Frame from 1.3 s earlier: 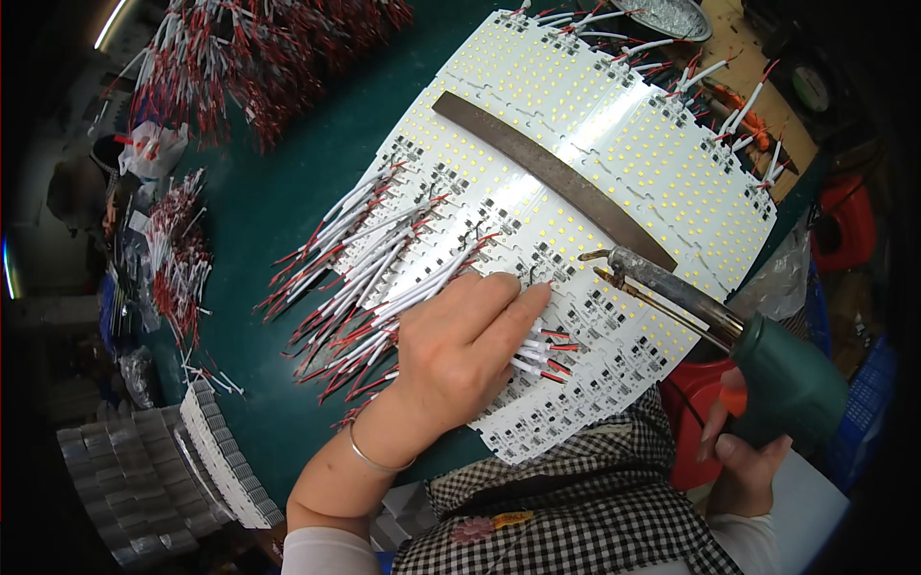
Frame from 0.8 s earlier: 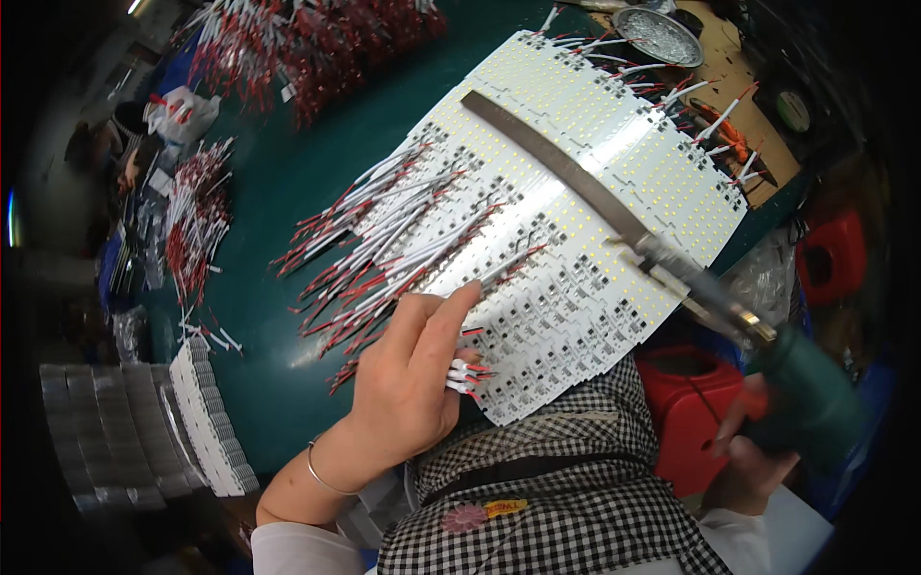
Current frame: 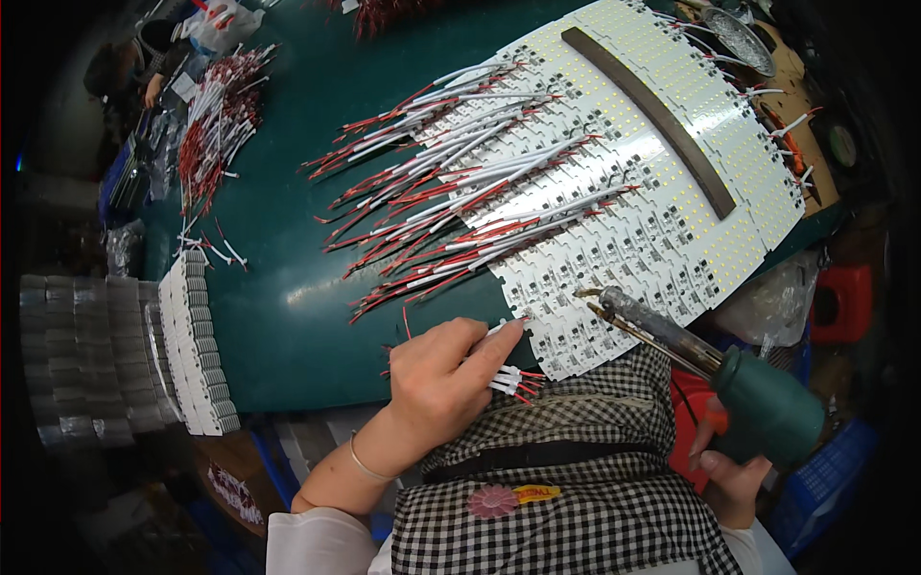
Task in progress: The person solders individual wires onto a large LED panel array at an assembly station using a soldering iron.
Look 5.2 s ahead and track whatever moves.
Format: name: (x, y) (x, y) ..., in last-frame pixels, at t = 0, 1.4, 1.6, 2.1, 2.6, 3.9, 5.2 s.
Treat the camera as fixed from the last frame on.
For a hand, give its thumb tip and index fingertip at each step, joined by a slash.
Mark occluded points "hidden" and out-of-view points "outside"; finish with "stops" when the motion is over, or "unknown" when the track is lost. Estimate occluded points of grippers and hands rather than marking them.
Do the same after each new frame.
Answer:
green soldering gun: (741, 385) (723, 353) (721, 361) (694, 387) (680, 403) (735, 375) (683, 372)
small bunch of red and white wires: (498, 378) (499, 368) (501, 360) (495, 365) (497, 365) (500, 353) (496, 351)
left hand: (479, 355)/(516, 325) (474, 348)/(504, 306) (476, 347)/(503, 306) (467, 349)/(509, 316) (469, 353)/(506, 317) (473, 331)/(518, 284) (478, 337)/(517, 299)
right hand: (700, 459)/(723, 388) (674, 431)/(685, 369) (678, 440)/(693, 373) (663, 452)/(675, 393) (657, 457)/(665, 411) (694, 445)/(724, 378) (651, 450)/(660, 390)

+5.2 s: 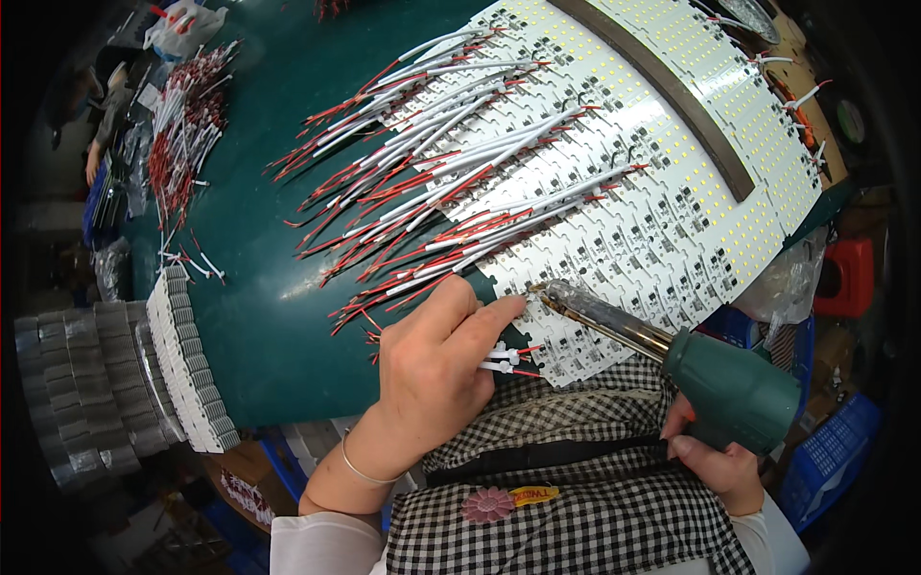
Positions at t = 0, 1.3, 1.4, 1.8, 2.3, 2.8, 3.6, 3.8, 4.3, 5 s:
green soldering gun: (701, 369) (688, 384) (717, 380) (734, 375) (726, 393) (711, 399) (721, 407) (744, 386) (884, 285) hidden
small bunch of red and white wires: (495, 359) (499, 361) (503, 362) (504, 358) (503, 354) (518, 364) (522, 374) (522, 371) (453, 376) (463, 372)
left hand: (474, 344)/(515, 301) (475, 342)/(511, 304) (477, 342)/(514, 303) (466, 342)/(510, 304) (467, 338)/(517, 313) (505, 342)/(523, 312) (499, 349)/(526, 316) (503, 349)/(525, 314) (428, 368)/(460, 330) (523, 365)/(544, 344)
right hand: (668, 454)/(676, 390) (665, 448)/(662, 408) (672, 453)/(681, 391) (683, 457)/(700, 379) (686, 464)/(706, 395) (674, 466)/(688, 408) (675, 471)/(686, 420) (699, 464)/(719, 393) (840, 370)/(847, 287) (872, 217)/(873, 182)

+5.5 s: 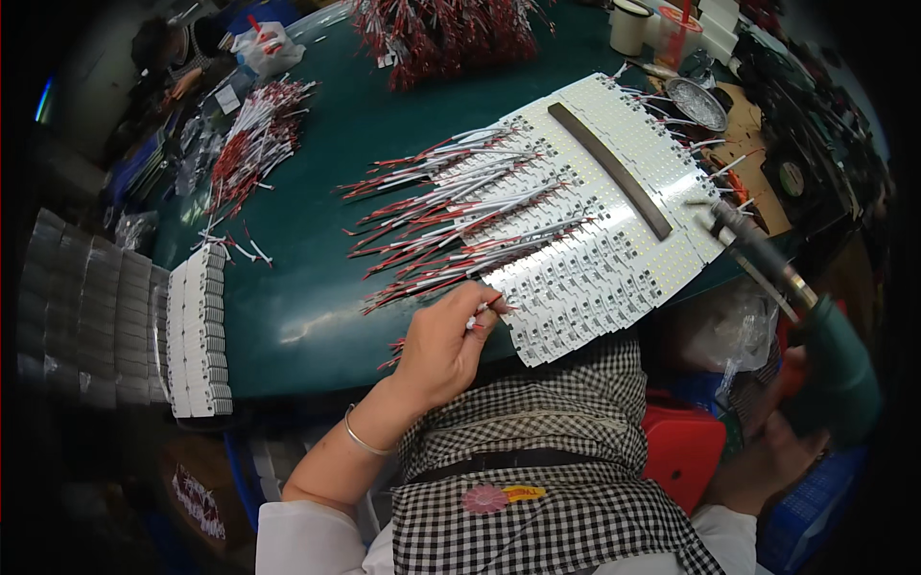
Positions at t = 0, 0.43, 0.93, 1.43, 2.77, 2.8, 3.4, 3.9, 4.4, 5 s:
green soldering gun: (823, 333) (732, 337) (695, 357) (683, 365) (692, 353) (692, 353) (678, 387) (660, 398) (691, 400) (723, 350)
small bunch of red and white wires: (469, 318) (452, 290) (455, 350) (465, 345) (468, 340) (468, 340) (463, 334) (465, 334) (462, 335) (480, 319)
left hand: (497, 311)/(497, 304) (485, 286)/(486, 264) (483, 326)/(512, 301) (487, 331)/(516, 302) (492, 331)/(519, 300) (492, 332)/(519, 301) (485, 326)/(520, 306) (487, 329)/(521, 307) (491, 328)/(520, 309) (476, 314)/(506, 276)
right hand: (765, 418)/(806, 348) (703, 405)/(722, 340) (665, 432)/(686, 359) (658, 432)/(670, 370) (654, 418)/(668, 363) (657, 416)/(671, 361) (650, 440)/(659, 396) (643, 440)/(644, 408) (648, 450)/(663, 405) (688, 406)/(696, 357)

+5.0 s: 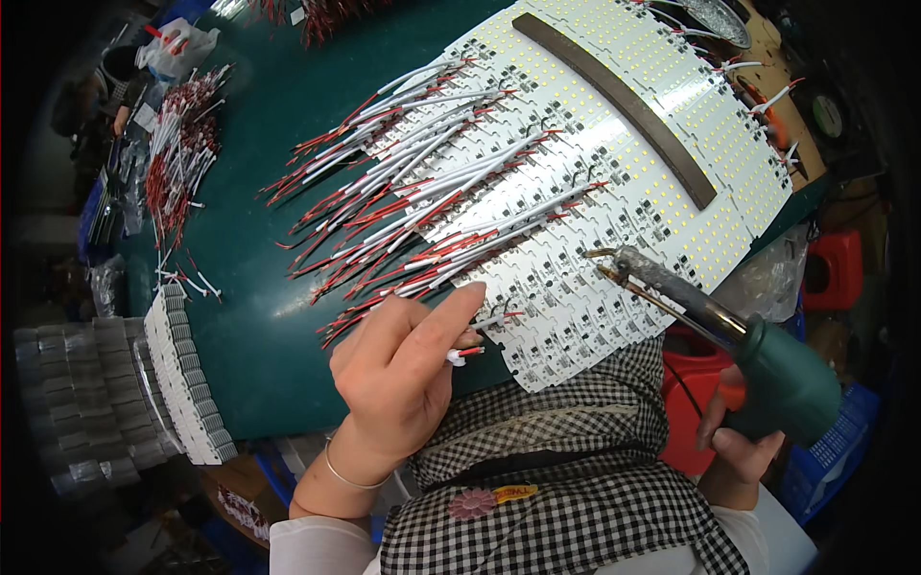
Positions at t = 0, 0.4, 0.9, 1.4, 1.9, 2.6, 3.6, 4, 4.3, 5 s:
green soldering gun: (766, 359) (746, 360) (731, 367) (712, 370) (708, 371) (689, 381) (710, 393) (688, 398) (681, 411) (770, 376)
left hand: (448, 338)/(477, 294) (481, 323)/(519, 274) (483, 330)/(517, 299) (487, 326)/(518, 297) (486, 319)/(512, 298) (483, 319)/(517, 299) (476, 322)/(523, 304) (492, 324)/(524, 305) (493, 329)/(525, 304) (481, 332)/(517, 294)
right hand: (718, 432)/(732, 356) (702, 439)/(724, 364) (693, 444)/(711, 368) (674, 450)/(693, 374) (669, 444)/(683, 379) (689, 412)/(675, 383) (672, 462)/(690, 393) (661, 461)/(662, 429) (665, 448)/(666, 426) (715, 449)/(737, 375)

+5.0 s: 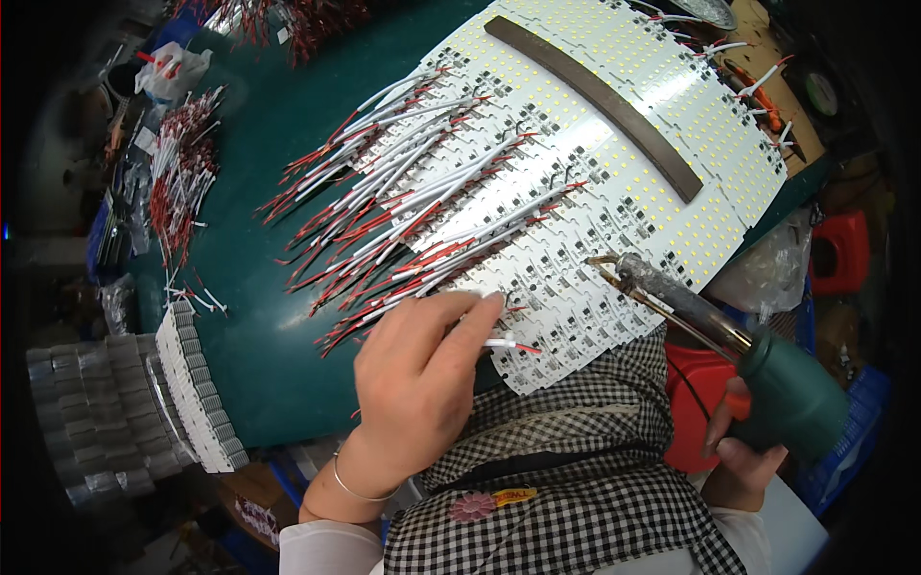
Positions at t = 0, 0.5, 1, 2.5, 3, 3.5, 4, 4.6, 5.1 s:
green soldering gun: (770, 371) (744, 369) (732, 364) (729, 350) (732, 374) (706, 383) (747, 367) (756, 338) (768, 282)
left hand: (468, 338)/(498, 301) (486, 319)/(512, 289) (487, 319)/(515, 293) (490, 309)/(516, 289) (499, 310)/(520, 296) (488, 317)/(522, 296) (485, 322)/(524, 301) (429, 347)/(434, 336) (201, 251)/(179, 233)
right hand: (714, 448)/(737, 371) (697, 452)/(728, 372) (686, 450)/(714, 370) (682, 432)/(695, 363) (691, 449)/(710, 374) (680, 436)/(685, 384) (703, 436)/(720, 364) (716, 415)/(729, 340) (731, 380)/(740, 296)

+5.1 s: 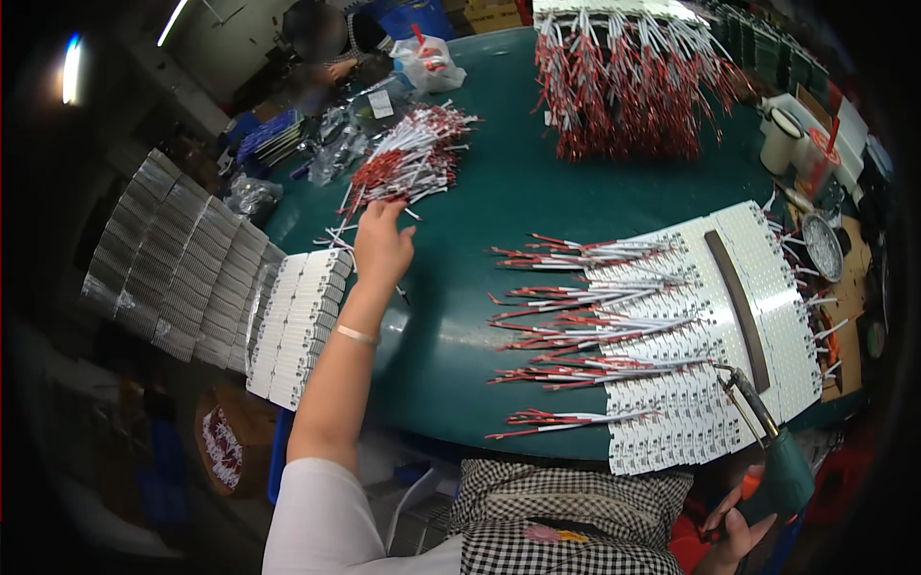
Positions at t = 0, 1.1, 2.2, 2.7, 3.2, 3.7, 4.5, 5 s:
green soldering gun: (780, 457) (773, 445) (775, 464) (760, 506) (735, 516) (727, 504) (742, 514) (722, 524)
thick bunch of red and white wires: (391, 194) (452, 243) (431, 289) (598, 412) (620, 404) stops
left hand: (414, 231)/(408, 204) (435, 247)/(447, 225) (458, 271)/(458, 264) (616, 422)/(649, 410) (625, 421)/(662, 402) stops
right hand: (734, 511)/(760, 465) (724, 492)/(748, 452) (730, 511)/(755, 469) (716, 544)/(748, 500) (694, 553)/(723, 512) (688, 544)/(716, 497) (695, 552)/(721, 513) (676, 558)/(704, 519)

